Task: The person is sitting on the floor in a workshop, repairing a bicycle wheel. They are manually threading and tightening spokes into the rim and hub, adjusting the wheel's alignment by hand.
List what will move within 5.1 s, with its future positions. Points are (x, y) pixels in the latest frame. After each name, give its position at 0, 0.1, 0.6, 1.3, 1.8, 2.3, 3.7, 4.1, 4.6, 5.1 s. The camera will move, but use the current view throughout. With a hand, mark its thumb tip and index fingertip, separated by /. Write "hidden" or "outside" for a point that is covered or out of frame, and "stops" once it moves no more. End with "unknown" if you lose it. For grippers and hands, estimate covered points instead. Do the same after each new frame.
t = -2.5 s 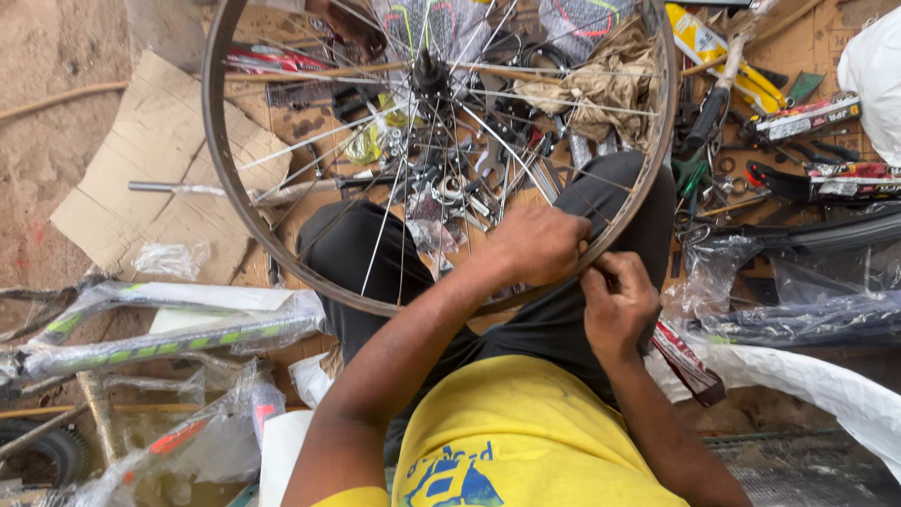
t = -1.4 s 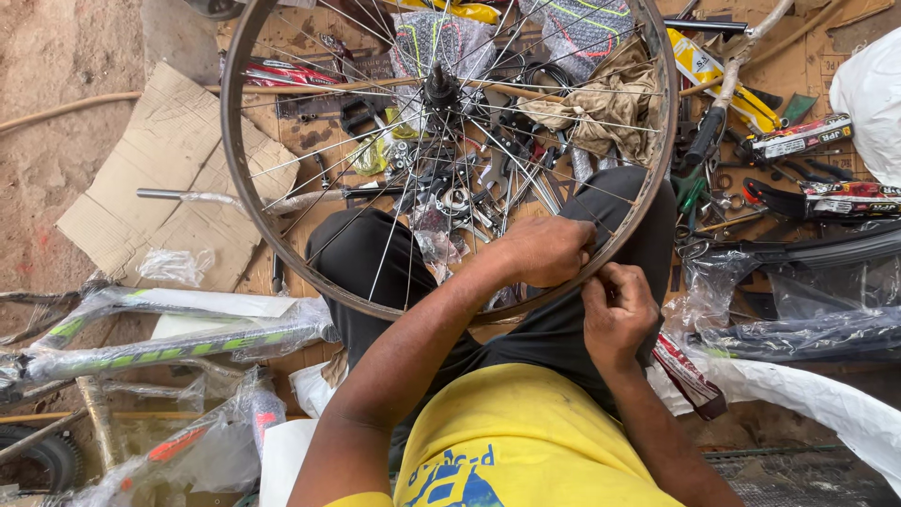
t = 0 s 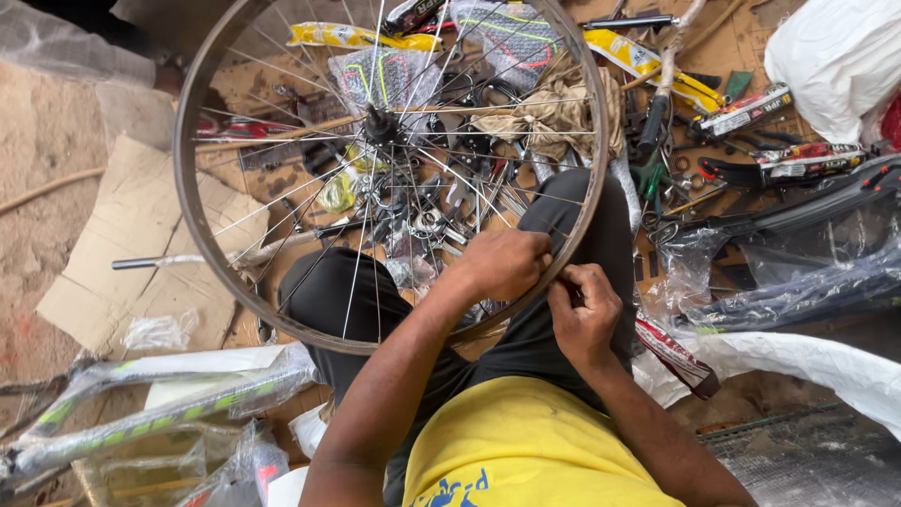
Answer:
left hand: (545, 258)/(538, 258) (545, 256)/(540, 256) (539, 261)/(540, 255) (541, 258)/(537, 253) (539, 261)/(536, 254) (536, 260)/(538, 252) (541, 256)/(541, 253) (536, 260)/(530, 257) (543, 254)/(548, 244) (372, 164)/(364, 158)
right hand: (553, 275)/(559, 271) (552, 275)/(558, 271) (550, 273)/(556, 271) (550, 274)/(555, 271) (549, 274)/(553, 269) (550, 273)/(555, 267) (668, 149)/(659, 118) (525, 187)/(531, 178) (536, 197)/(543, 191) (511, 204)/(516, 200)

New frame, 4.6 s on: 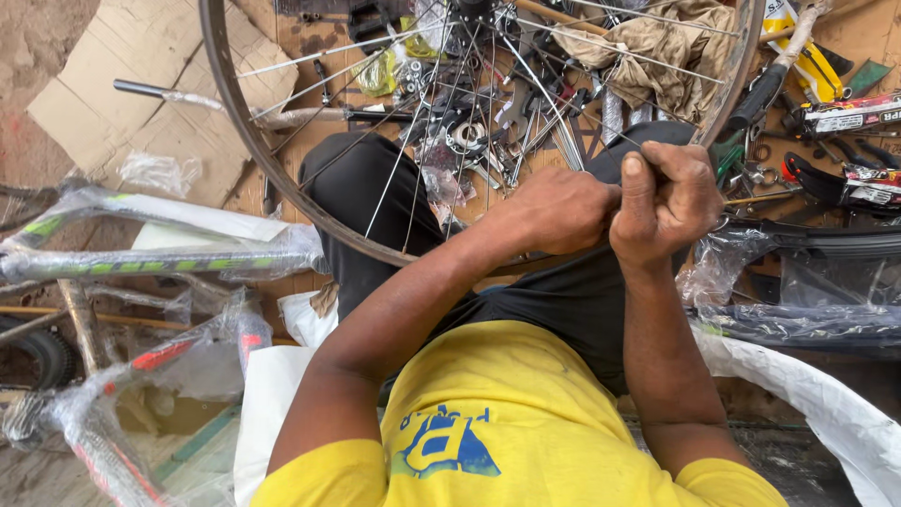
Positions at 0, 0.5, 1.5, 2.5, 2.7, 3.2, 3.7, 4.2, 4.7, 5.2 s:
spoked bicycle wheel: (476, 17) (477, 4) outside (456, 16) (455, 16) (457, 19) (456, 26) (463, 63) outside outside
left hand: (606, 219)/(612, 211) (449, 58)/(439, 49) (472, 24)/(473, 15) (471, 45)/(499, 52) (493, 54)/(505, 57) (480, 49)/(508, 50) (519, 87)/(528, 94) (567, 213)/(553, 192) (581, 185)/(562, 168) (579, 177)/(564, 160)
right hand: (636, 154)/(647, 149) (607, 154)/(616, 151) (564, 157)/(571, 152) (544, 127)/(557, 130) (540, 116)/(556, 126) (533, 133)/(547, 139) (570, 175)/(580, 172) (711, 117)/(710, 119) (636, 250)/(620, 245) (648, 250)/(640, 236)

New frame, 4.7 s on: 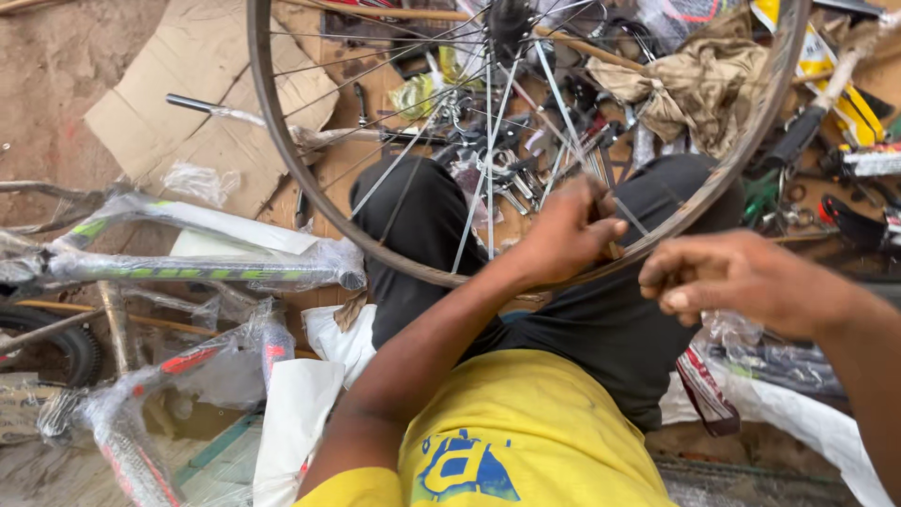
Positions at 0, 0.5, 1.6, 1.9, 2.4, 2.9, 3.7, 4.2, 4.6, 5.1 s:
spoked bicycle wheel: (514, 25) (503, 24) (538, 49) (536, 54) (536, 54) (536, 53) (523, 49) (526, 53) (524, 50) (529, 55)
left hand: (620, 220)/(602, 201) (619, 212)/(604, 194) (623, 240)/(608, 223) (619, 238)/(606, 223) (615, 234)/(603, 220) (622, 234)/(605, 220) (610, 233)/(593, 228) (613, 249)/(604, 245) stops
right hand: (672, 290)/(656, 283) (684, 291)/(676, 276) (619, 283)/(632, 285) (606, 286)/(618, 288) (609, 283)/(627, 289) (611, 280)/(628, 288) (601, 272)/(613, 271) (605, 275)/(611, 271) stops

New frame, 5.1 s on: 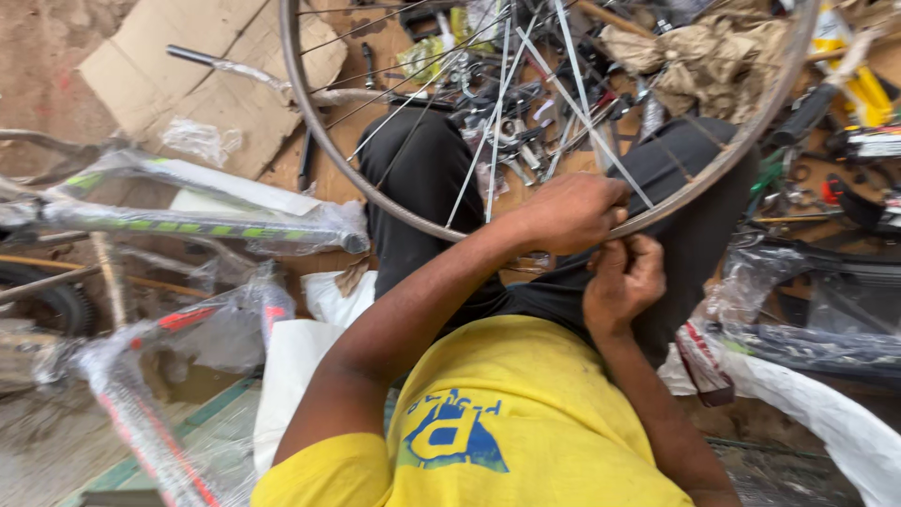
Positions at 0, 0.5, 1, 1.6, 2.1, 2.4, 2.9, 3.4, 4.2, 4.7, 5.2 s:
spoked bicycle wheel: (535, 8) outside (538, 13) (541, 18) (540, 19) (535, 18) (526, 21) (533, 15) (522, 28) (525, 15) (524, 13)
left hand: (622, 214)/(613, 210) (620, 213)/(604, 210) (618, 218)/(611, 212) (622, 215)/(610, 213) (624, 213)/(609, 210) (623, 213)/(602, 215) (610, 217)/(594, 214) (609, 222)/(586, 222) (615, 221)/(594, 216) (611, 224)/(596, 215) (490, 80)/(487, 63)
right hand: (614, 239)/(618, 237) (615, 239)/(620, 235) (612, 238)/(618, 239) (611, 240)/(616, 242) (611, 238)/(617, 240) (615, 239)/(618, 240) (651, 131)/(665, 127) (623, 134)/(636, 118) stops

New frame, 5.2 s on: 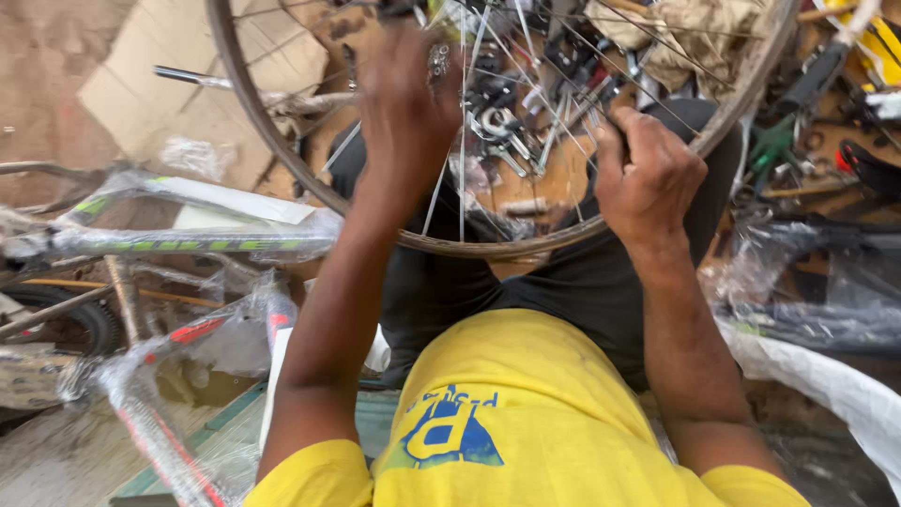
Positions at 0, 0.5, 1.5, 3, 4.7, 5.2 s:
spoked bicycle wheel: (496, 11) (495, 5) outside (492, 47) (465, 91) (472, 87)
left hand: (465, 82)/(461, 66) (456, 33)/(461, 26) (481, 32)/(488, 28) (478, 36)/(473, 60) unknown
right hand: (606, 130)/(618, 119) (646, 143)/(658, 134) (554, 56)/(549, 37) (566, 147)/(557, 139) (581, 113)/(547, 92) (566, 126)/(553, 117)

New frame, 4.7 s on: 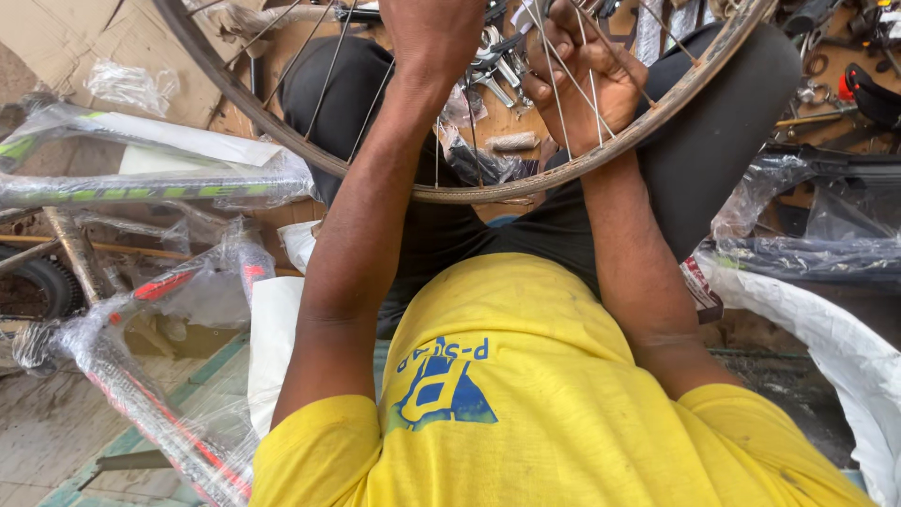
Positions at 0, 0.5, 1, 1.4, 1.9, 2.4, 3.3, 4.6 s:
spoked bicycle wheel: (462, 14) (473, 10) (483, 5) outside outside (467, 7) outside (402, 18)
right hand: (600, 43)/(562, 15) (587, 60)/(570, 48) (565, 68)/(527, 30) (576, 36)/(560, 10) (623, 108)/(575, 58) (573, 86)/(568, 106) (584, 34)/(534, 50) (604, 117)/(622, 91)

